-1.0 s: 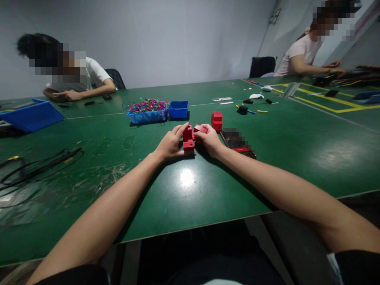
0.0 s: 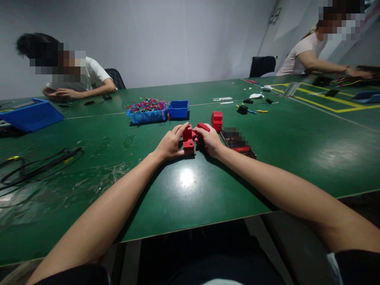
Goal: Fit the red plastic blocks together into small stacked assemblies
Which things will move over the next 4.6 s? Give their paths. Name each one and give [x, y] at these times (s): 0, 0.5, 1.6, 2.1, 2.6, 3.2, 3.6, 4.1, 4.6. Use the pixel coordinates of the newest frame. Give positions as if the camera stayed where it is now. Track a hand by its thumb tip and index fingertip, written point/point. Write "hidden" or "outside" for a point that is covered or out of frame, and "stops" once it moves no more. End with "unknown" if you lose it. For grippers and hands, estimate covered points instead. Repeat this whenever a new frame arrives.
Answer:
right hand: [193, 127]/[198, 127] [195, 125]/[198, 126] [198, 137]/[200, 125] [197, 138]/[200, 123] [195, 135]/[200, 121] [194, 127]/[203, 123] stops

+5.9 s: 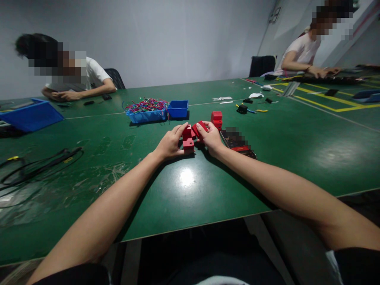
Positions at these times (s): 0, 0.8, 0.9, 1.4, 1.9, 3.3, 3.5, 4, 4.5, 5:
right hand: [196, 123]/[199, 124] [195, 125]/[199, 123] [194, 126]/[199, 124] [194, 129]/[201, 125] [196, 130]/[201, 127] [193, 131]/[199, 129] [192, 130]/[197, 129] [192, 127]/[194, 130] [193, 124]/[191, 129] [194, 123]/[191, 132]

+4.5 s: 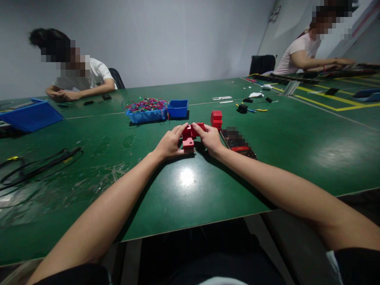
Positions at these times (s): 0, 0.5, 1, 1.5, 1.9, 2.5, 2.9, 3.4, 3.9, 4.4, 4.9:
red stepped plastic base block: [188, 139] [188, 140] [188, 140] [188, 140] [187, 140] [182, 135] [181, 135] [184, 136] [185, 144] [187, 153] [186, 150]
red rounded plastic block: [198, 129] [197, 130] [196, 131] [197, 130] [195, 130] [196, 128] [198, 127] [202, 128] [190, 138] [191, 139] [190, 136]
left hand: [192, 153]/[190, 124] [192, 153]/[190, 124] [192, 152]/[189, 124] [192, 152]/[190, 124] [192, 149]/[186, 121] [188, 143]/[179, 118] [187, 142]/[178, 118] [189, 146]/[182, 119] [188, 150]/[190, 125] [191, 155]/[193, 133] [191, 154]/[192, 132]
right hand: [193, 123]/[191, 128] [194, 122]/[191, 131] [194, 123]/[191, 131] [193, 123]/[191, 130] [190, 129]/[189, 128] [194, 128]/[197, 125] [197, 121]/[198, 122] [191, 129]/[198, 127] [179, 147]/[182, 127] [181, 146]/[183, 129] [183, 144]/[181, 125]

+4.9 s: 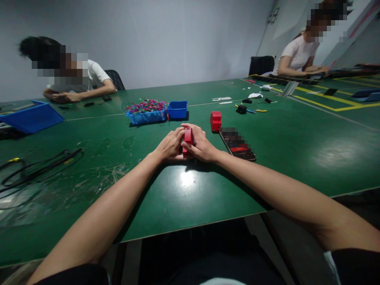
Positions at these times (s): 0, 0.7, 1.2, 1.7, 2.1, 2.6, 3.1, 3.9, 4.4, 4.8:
red stepped plastic base block: [185, 151] [183, 145] [183, 144] [183, 144] [183, 144] [184, 144] [185, 144] [183, 141] [178, 138] [181, 142]
red rounded plastic block: [188, 137] [187, 133] [188, 132] [188, 131] [187, 132] [187, 131] [186, 133] [185, 132] [177, 129] [181, 131]
left hand: [190, 155]/[190, 133] [189, 148]/[185, 126] [188, 148]/[185, 126] [187, 147]/[184, 126] [186, 147]/[184, 126] [189, 148]/[185, 125] [190, 149]/[187, 125] [189, 149]/[184, 124] [184, 144]/[177, 123] [186, 148]/[183, 126]
right hand: [181, 145]/[180, 126] [182, 141]/[181, 122] [183, 140]/[181, 124] [183, 140]/[184, 123] [184, 139]/[184, 125] [185, 136]/[184, 119] [186, 133]/[185, 119] [191, 143]/[185, 133] [190, 142]/[188, 136] [191, 142]/[189, 130]

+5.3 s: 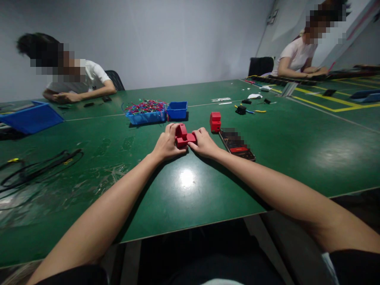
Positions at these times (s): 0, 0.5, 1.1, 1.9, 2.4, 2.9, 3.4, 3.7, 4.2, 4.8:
red flat plastic block: [191, 138] [194, 131] [194, 134] [195, 130] [196, 130] [196, 129] [200, 128] [202, 129] [197, 128] [197, 128]
right hand: [189, 143]/[191, 136] [199, 121]/[194, 130] [195, 119]/[194, 133] [190, 133]/[197, 128] [190, 132]/[197, 121] [188, 133]/[195, 125] [204, 117]/[198, 127] [207, 116]/[200, 131] [192, 122]/[194, 129] [189, 132]/[193, 127]

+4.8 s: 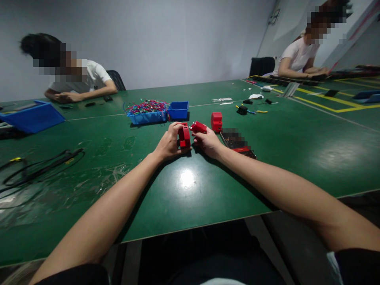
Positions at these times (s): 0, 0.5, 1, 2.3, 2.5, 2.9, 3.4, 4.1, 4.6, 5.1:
red flat plastic block: [199, 128] [198, 127] [199, 129] [194, 134] [195, 134] [189, 132] [186, 140] [190, 135] [189, 134] [190, 137]
right hand: [191, 132]/[194, 127] [192, 128]/[195, 129] [191, 131]/[199, 130] [189, 130]/[200, 134] [190, 128]/[198, 132] [185, 135]/[194, 135] [177, 151]/[181, 144] [183, 140]/[186, 126] [184, 140]/[185, 123] [183, 143]/[183, 126]

